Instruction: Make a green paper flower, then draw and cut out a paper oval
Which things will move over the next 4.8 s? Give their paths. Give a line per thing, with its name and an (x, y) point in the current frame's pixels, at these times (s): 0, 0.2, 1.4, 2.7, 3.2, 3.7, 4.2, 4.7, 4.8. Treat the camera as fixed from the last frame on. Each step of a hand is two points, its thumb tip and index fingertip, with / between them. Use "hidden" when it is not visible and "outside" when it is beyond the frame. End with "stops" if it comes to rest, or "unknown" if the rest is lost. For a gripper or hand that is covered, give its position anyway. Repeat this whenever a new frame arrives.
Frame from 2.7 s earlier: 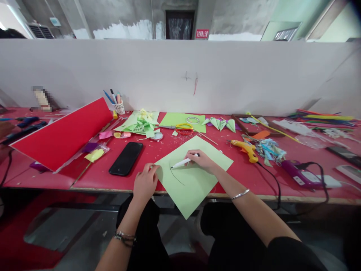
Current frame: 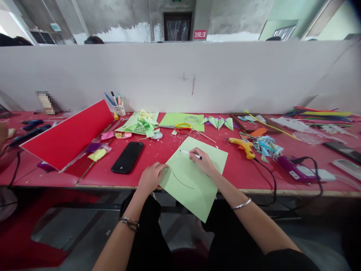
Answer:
light green paper sheet with drawn oval: (193, 175) (193, 175) (202, 175) (191, 162) (190, 161) (192, 160) (194, 160) (197, 168) (198, 168)
white marker pen: (191, 154) (195, 152) (205, 155) (184, 156) (187, 149) (209, 149) (218, 148) (192, 156) (191, 159)
left hand: (161, 170)/(167, 167) (161, 170)/(167, 166) (163, 167)/(170, 158) (164, 173)/(168, 166) (163, 173)/(168, 166) (170, 180)/(174, 171) (158, 164)/(166, 157) (162, 159)/(170, 154) (163, 158)/(170, 154)
right hand: (191, 154)/(190, 156) (195, 152)/(194, 153) (205, 160)/(200, 158) (182, 152)/(184, 158) (184, 148)/(184, 151) (204, 147)/(201, 146) (212, 145)/(210, 145) (193, 153)/(195, 156) (190, 155)/(192, 159)

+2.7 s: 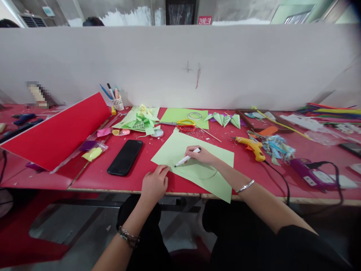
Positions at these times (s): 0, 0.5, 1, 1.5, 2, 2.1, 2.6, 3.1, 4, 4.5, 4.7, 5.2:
light green paper sheet with drawn oval: (195, 164) (194, 163) (196, 163) (199, 162) (202, 171) (202, 171) (202, 171) (202, 171) (202, 171) (202, 173) (195, 172) (189, 164)
white marker pen: (187, 157) (191, 149) (216, 150) (226, 150) (196, 158) (195, 161) (195, 167) (191, 160) (236, 156) (235, 153) (236, 163) (227, 158)
left hand: (164, 175)/(169, 167) (164, 176)/(169, 168) (172, 184)/(176, 174) (158, 166)/(167, 157) (163, 159)/(171, 154) (163, 159)/(171, 154) (164, 159)/(171, 154) (164, 159)/(171, 154) (161, 168)/(168, 162) (162, 177)/(166, 166) (157, 179)/(160, 168) (161, 172)/(167, 164)
right hand: (185, 153)/(187, 159) (187, 148)/(187, 151) (209, 148)/(206, 147) (219, 147)/(216, 145) (197, 155)/(199, 158) (194, 157)/(196, 161) (193, 163)/(195, 168) (192, 157)/(192, 161) (232, 151)/(231, 154) (231, 153)/(229, 151) (228, 167)/(226, 165) (220, 161)/(220, 162)

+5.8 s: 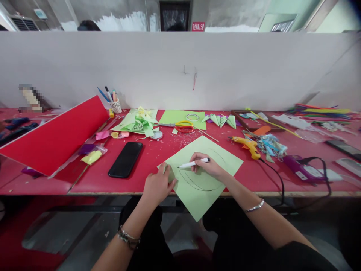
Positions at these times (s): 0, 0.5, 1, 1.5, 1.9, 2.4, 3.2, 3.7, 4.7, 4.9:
light green paper sheet with drawn oval: (200, 173) (200, 174) (200, 174) (200, 173) (196, 170) (201, 171) (209, 181) stops
white marker pen: (194, 163) (194, 165) (194, 159) (213, 152) (223, 161) (220, 161) (201, 157) (202, 163) (206, 156) (209, 155)
left hand: (173, 179)/(168, 166) (174, 179)/(168, 166) (173, 179)/(168, 166) (174, 179)/(168, 166) (178, 189)/(170, 176) (174, 167)/(177, 158) (177, 171)/(175, 159) (179, 173)/(180, 159) stops
right hand: (194, 162)/(191, 163) (194, 163)/(192, 166) (193, 161)/(190, 161) (211, 152)/(209, 150) (220, 164)/(217, 160) (219, 167)/(215, 161) (200, 155)/(198, 155) (200, 161)/(200, 164) (204, 155)/(204, 157) (207, 154)/(207, 156)

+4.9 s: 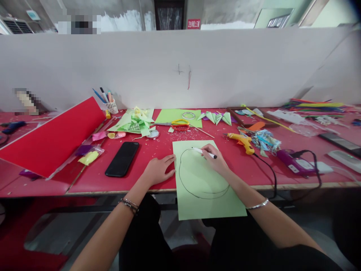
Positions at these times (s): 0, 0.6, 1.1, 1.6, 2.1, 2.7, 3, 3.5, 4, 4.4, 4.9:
light green paper sheet with drawn oval: (202, 177) (210, 176) (210, 175) (210, 175) (210, 175) (210, 175) (207, 176) (200, 173) stops
white marker pen: (204, 152) (205, 154) (202, 156) (200, 159) (199, 164) (202, 154) (203, 148) (191, 155) (191, 157) (190, 161) (191, 166)
left hand: (174, 170)/(175, 157) (184, 176)/(180, 171) (172, 164)/(172, 159) (172, 164)/(172, 160) (172, 164)/(172, 160) (174, 163)/(173, 159) (173, 158)/(174, 152) (169, 152)/(173, 148) stops
right hand: (202, 151)/(202, 153) (203, 153)/(202, 153) (202, 155)/(201, 157) (200, 159)/(198, 161) (200, 161)/(198, 165) (209, 150)/(204, 155) (202, 146)/(199, 146) (191, 151)/(190, 156) (191, 154)/(190, 159) (190, 157)/(190, 163) (191, 162)/(190, 168)

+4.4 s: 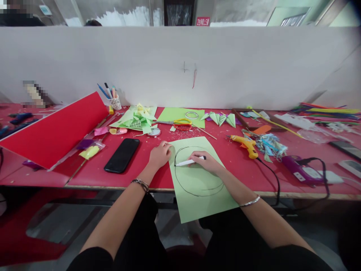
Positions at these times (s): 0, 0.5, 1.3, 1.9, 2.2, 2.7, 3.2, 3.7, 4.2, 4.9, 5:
white marker pen: (190, 161) (191, 166) (208, 141) (217, 166) (216, 163) (267, 165) (253, 214) (225, 214) (198, 220) (197, 221) (195, 213)
black marker cap: hidden hidden hidden hidden hidden (164, 179) (190, 211) hidden hidden hidden hidden
left hand: (169, 151)/(172, 146) (169, 150)/(172, 146) (169, 150)/(172, 145) (166, 146)/(167, 140) (166, 158)/(167, 153) (163, 167)/(171, 159) (174, 200)/(202, 171) (213, 224)/(207, 213) (192, 210)/(193, 211) (190, 202)/(195, 209) (192, 198)/(196, 204)
right hand: (190, 157)/(189, 163) (190, 162)/(189, 168) (217, 138)/(207, 142) (213, 168)/(209, 161) (212, 171)/(209, 163) (270, 167)/(250, 160) (280, 208)/(241, 207) (224, 215)/(213, 210) (200, 222)/(207, 220) (195, 225)/(203, 222) (196, 217)/(202, 213)

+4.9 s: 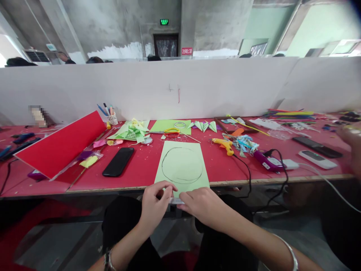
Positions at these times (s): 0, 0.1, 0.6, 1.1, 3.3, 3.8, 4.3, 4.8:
light green paper sheet with drawn oval: (182, 167) (182, 167) (182, 167) hidden (154, 143) (153, 143) (134, 136) (116, 128)
white marker pen: (178, 201) (177, 196) (142, 154) (145, 153) hidden hidden (143, 152) (143, 152)
scissors with yellow and red handles: (169, 132) (169, 132) (169, 132) (169, 132) hidden (180, 112) (206, 133) (183, 157)
left hand: (171, 185)/(176, 192) (173, 183)/(177, 189) (144, 162)/(148, 157) (148, 163)/(149, 158) (143, 140)/(140, 146) (141, 138)/(139, 149) unknown
right hand: (177, 205)/(184, 203) (179, 200)/(184, 198) (213, 191)/(214, 199) unknown

